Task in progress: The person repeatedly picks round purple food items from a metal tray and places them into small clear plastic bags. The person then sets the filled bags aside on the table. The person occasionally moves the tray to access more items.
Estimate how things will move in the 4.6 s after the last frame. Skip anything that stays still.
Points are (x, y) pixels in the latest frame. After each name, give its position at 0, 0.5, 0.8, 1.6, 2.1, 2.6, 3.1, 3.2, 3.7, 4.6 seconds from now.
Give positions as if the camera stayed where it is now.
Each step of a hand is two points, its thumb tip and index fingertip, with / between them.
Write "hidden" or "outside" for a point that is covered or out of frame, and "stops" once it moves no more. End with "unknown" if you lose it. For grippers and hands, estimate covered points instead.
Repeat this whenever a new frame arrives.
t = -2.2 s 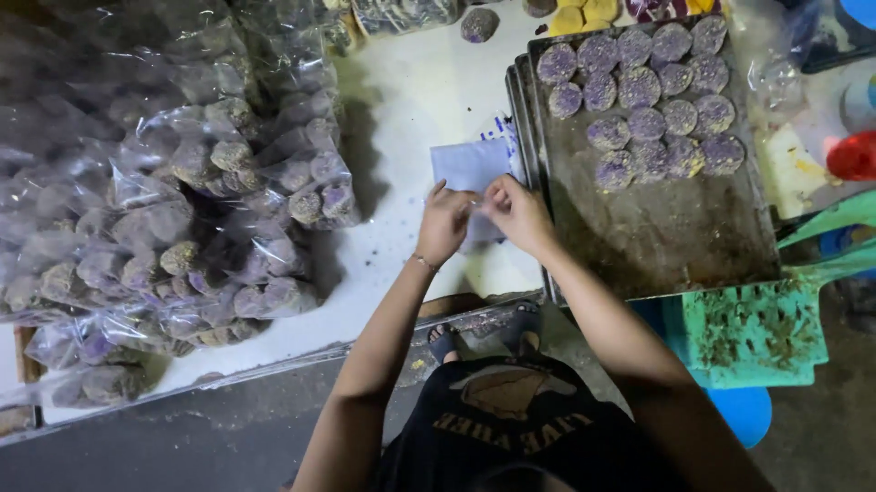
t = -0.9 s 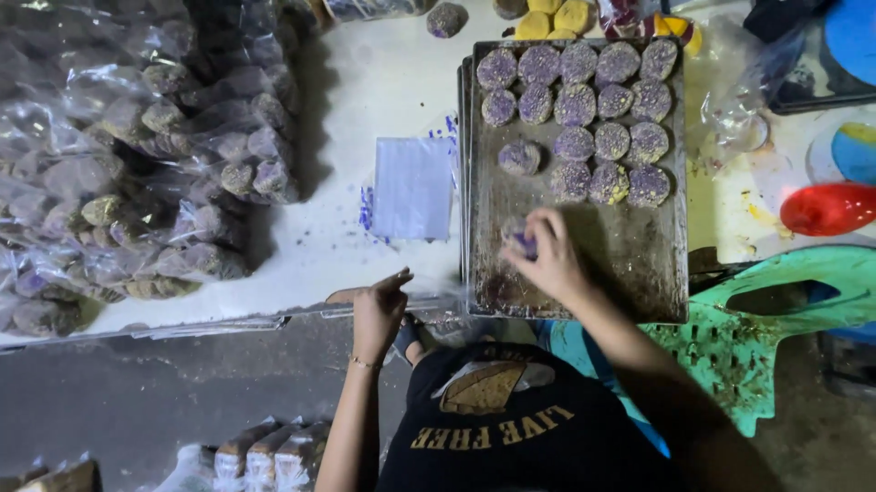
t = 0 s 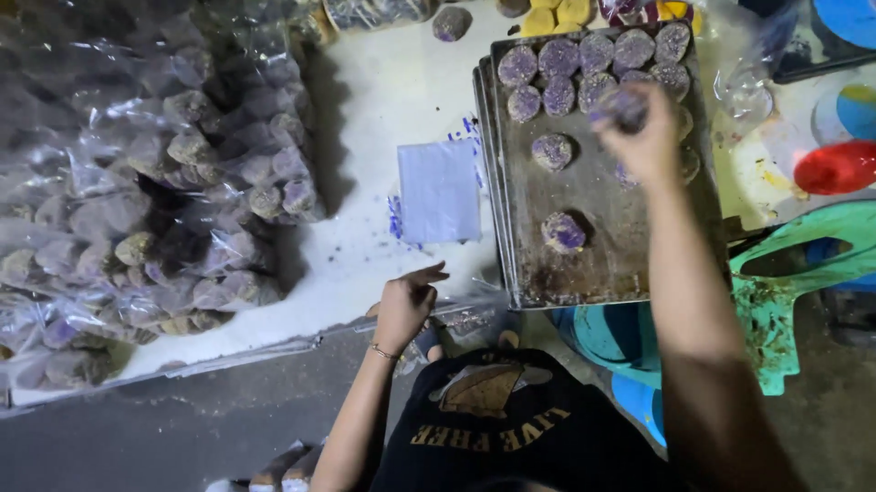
clear plastic bag: (465, 298) (457, 286) (455, 291) (475, 277) (460, 298) (376, 262) hidden hidden hidden hidden
clear plastic bag: hidden hidden hidden hidden hidden hidden (446, 221) (447, 231) (451, 236) (451, 258)
round purple pastry: (563, 232) (559, 239) (451, 264) hidden hidden hidden hidden hidden hidden hidden
round purple pastry: (619, 109) (562, 228) (454, 255) hidden hidden hidden hidden hidden hidden hidden
left hand: (431, 292)/(449, 281) (439, 284)/(461, 264) (448, 273)/(463, 243) (449, 273)/(455, 237) (434, 289)/(433, 237) (348, 258)/(350, 250) (441, 234)/(443, 230) (449, 225)/(447, 223) (432, 204)/(446, 197) (420, 246)/(425, 236)
right hand: (589, 126)/(602, 105) (553, 251)/(572, 215) (442, 283)/(439, 245) (652, 186)/(615, 160) (450, 267)/(450, 268) (397, 253)/(388, 252) (473, 225)/(467, 214) (458, 225)/(452, 200) (457, 210)/(454, 198) (496, 170)/(486, 160)

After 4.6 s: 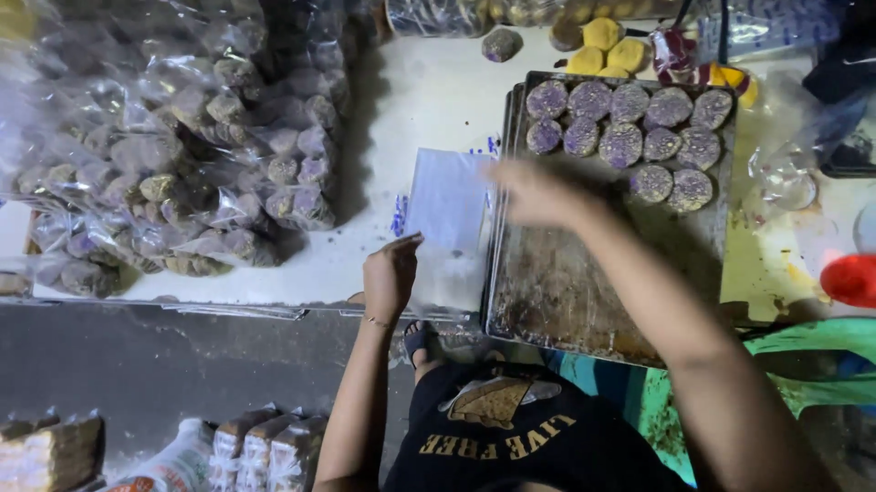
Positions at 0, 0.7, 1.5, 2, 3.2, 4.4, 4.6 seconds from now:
clear plastic bag: (445, 273) (445, 312) (428, 318) (438, 304) (412, 300) (425, 292) (428, 291)
round purple pastry: (650, 183) (652, 178) (603, 166) (575, 217) (436, 204) hidden hidden
round purple pastry: (590, 100) (590, 100) (590, 100) (590, 100) (590, 100) (568, 128) (466, 198)
round purple pastry: (628, 102) (628, 102) (628, 102) (628, 102) (628, 102) (583, 132) (481, 196)
left hand: (418, 253)/(425, 245) (410, 298)/(428, 290) (396, 288)/(421, 280) (425, 280)/(446, 277) (388, 280)/(403, 271) (400, 286)/(415, 248) (402, 285)/(415, 242)
right hand: (509, 199)/(501, 188) (640, 188)/(673, 159) (583, 186)/(621, 159) (552, 225)/(608, 201) (435, 221)/(438, 185) (565, 160)/(558, 118) (461, 213)/(463, 168)

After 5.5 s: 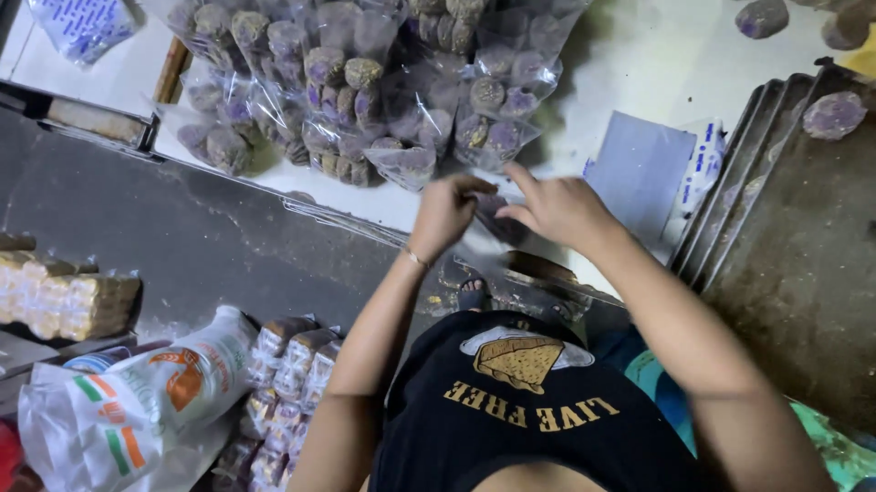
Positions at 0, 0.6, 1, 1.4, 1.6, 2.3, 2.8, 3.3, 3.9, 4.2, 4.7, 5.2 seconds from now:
clear plastic bag: hidden (557, 258) (625, 254) (605, 261) (615, 276) (610, 298) (625, 282) (618, 286) (646, 273) (647, 275) (581, 219) (422, 71)
round purple pastry: outside outside outside (819, 248) (812, 254) (812, 254) hidden hidden hidden hidden hidden hidden
round purple pastry: outside outside outside outside outside outside outside outside (815, 216) (712, 218) hidden hidden
round purple pastry: outside outside outside outside outside outside (753, 243) hidden hidden hidden hidden hidden
round purple pastry: outside outside outside outside outside outside outside outside outside (735, 205) hidden hidden
left hand: (479, 204)/(494, 183) (567, 214)/(569, 213) (604, 216)/(606, 217) (578, 231)/(591, 229) (588, 242)/(609, 233) (586, 262)/(616, 252) (622, 248)/(641, 235) (625, 283)/(648, 262) (619, 269)/(645, 234) (617, 261)/(642, 219) (558, 206)/(575, 199) (414, 13)/outside
right hand: (508, 205)/(507, 185) (565, 235)/(563, 233) (770, 218)/(785, 181) (787, 238)/(815, 228) (868, 203)/outside outside (691, 256)/(748, 223) (592, 270)/(577, 249) outside (671, 236)/(710, 195) (600, 223)/(603, 214) (788, 364)/(750, 375)

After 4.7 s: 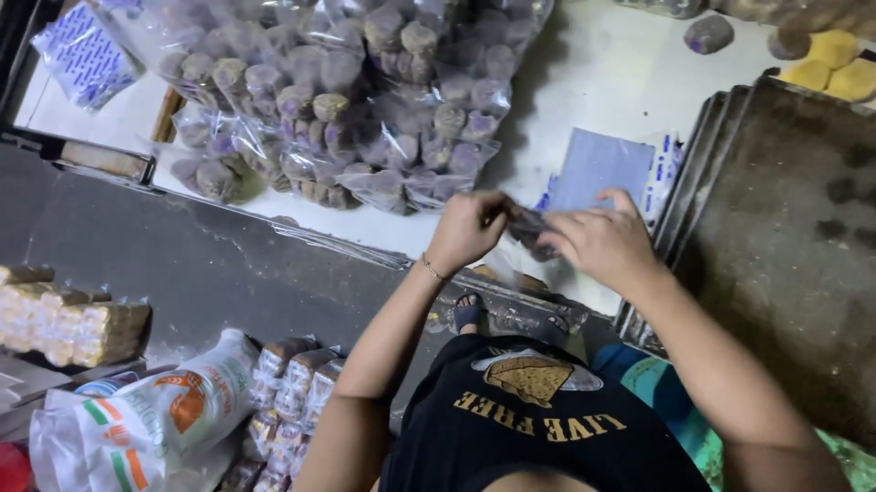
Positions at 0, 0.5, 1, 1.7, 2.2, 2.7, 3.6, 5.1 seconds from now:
metal baking tray: (794, 246) (794, 246) (824, 254) (646, 364) (468, 379) (398, 271) hidden hidden
clear plastic bag: (531, 230) (383, 102) (393, 87) hidden hidden hidden hidden hidden
clear plastic bag: hidden hidden (415, 364) (365, 427) outside outside (358, 440) (524, 405)
left hand: (509, 219)/(523, 211) (370, 53)/(378, 38) (463, 312)/(457, 303) (371, 372)/(367, 369) (290, 456)/(291, 448) (291, 469)/(290, 461) (369, 408)/(365, 406) (501, 381)/(512, 376)
right hand: (549, 233)/(551, 224) (741, 360)/(709, 373) (757, 379)/(758, 383) outside (521, 457)/(524, 457) (390, 333)/(381, 325) (374, 419)/(376, 415) (813, 386)/(859, 383)

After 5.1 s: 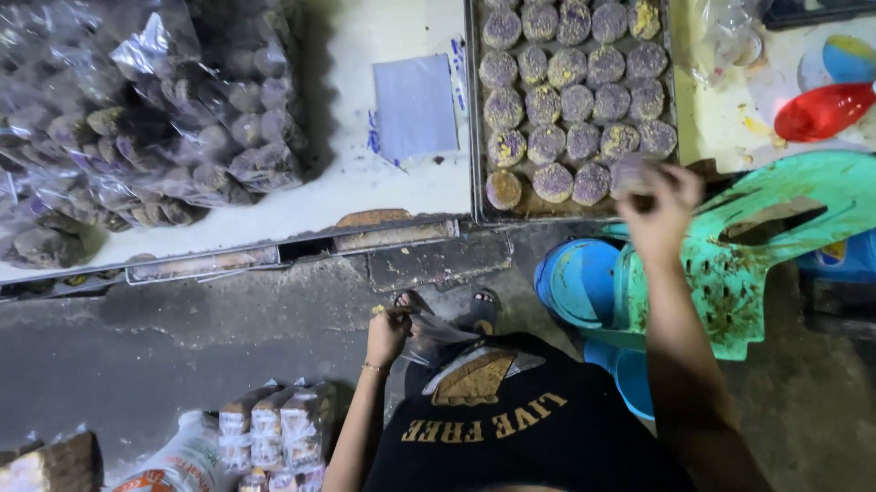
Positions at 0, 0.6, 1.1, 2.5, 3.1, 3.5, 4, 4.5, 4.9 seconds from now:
clear plastic bag: (438, 332) (447, 326) (442, 318) (416, 233) (422, 234) (424, 219) (424, 199) (422, 207) (414, 214)
round purple pastry: (632, 178) (604, 170) (651, 161) (428, 176) (412, 203) hidden hidden hidden hidden
round purple pastry: (590, 184) (602, 177) (622, 180) hidden hidden hidden hidden hidden hidden
round purple pastry: (506, 148) (506, 148) (506, 148) (506, 148) (506, 148) (506, 148) (506, 148) (449, 127) hidden
round purple pastry: (502, 108) (502, 108) (502, 108) (502, 108) (502, 108) (502, 108) (502, 108) (460, 128) hidden
left hand: (408, 319)/(417, 312) (421, 319)/(427, 312) (409, 304)/(425, 296) (410, 208)/(427, 186) (402, 197)/(409, 172) (431, 181)/(438, 155) (413, 193)/(426, 152) (403, 186)/(412, 145) (401, 178)/(401, 134)
right hand: (628, 194)/(650, 171) (595, 196)/(602, 166) (627, 181)/(671, 147) (439, 204)/(422, 159) (431, 205)/(403, 197) (449, 192)/(448, 194) (470, 141)/(485, 105) (428, 153)/(456, 109) (421, 177)/(421, 180)

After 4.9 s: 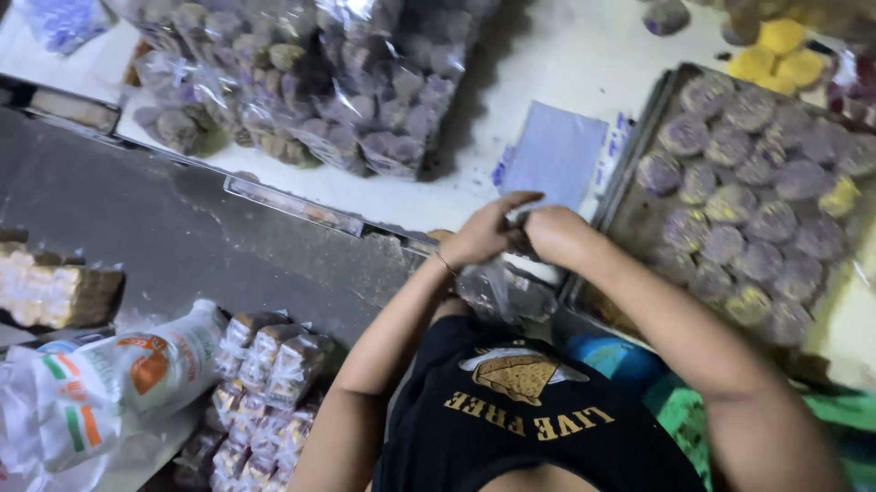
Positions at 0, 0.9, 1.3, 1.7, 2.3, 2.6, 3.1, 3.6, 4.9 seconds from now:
clear plastic bag: hidden hidden (419, 196) (522, 301) (533, 316) (526, 315) (535, 306) (529, 275) (516, 256)
round purple pastry: (786, 323) (786, 323) (786, 323) (786, 323) (786, 323) (804, 320) (725, 287) (739, 302) hidden
left hand: (519, 233)/(539, 192) (351, 198)/(330, 153) (424, 166)/(418, 167) (517, 256)/(512, 264) (502, 284)/(514, 281) (489, 284)/(502, 281) (502, 273)/(525, 273) (516, 247)/(542, 245) (510, 243)/(531, 211)

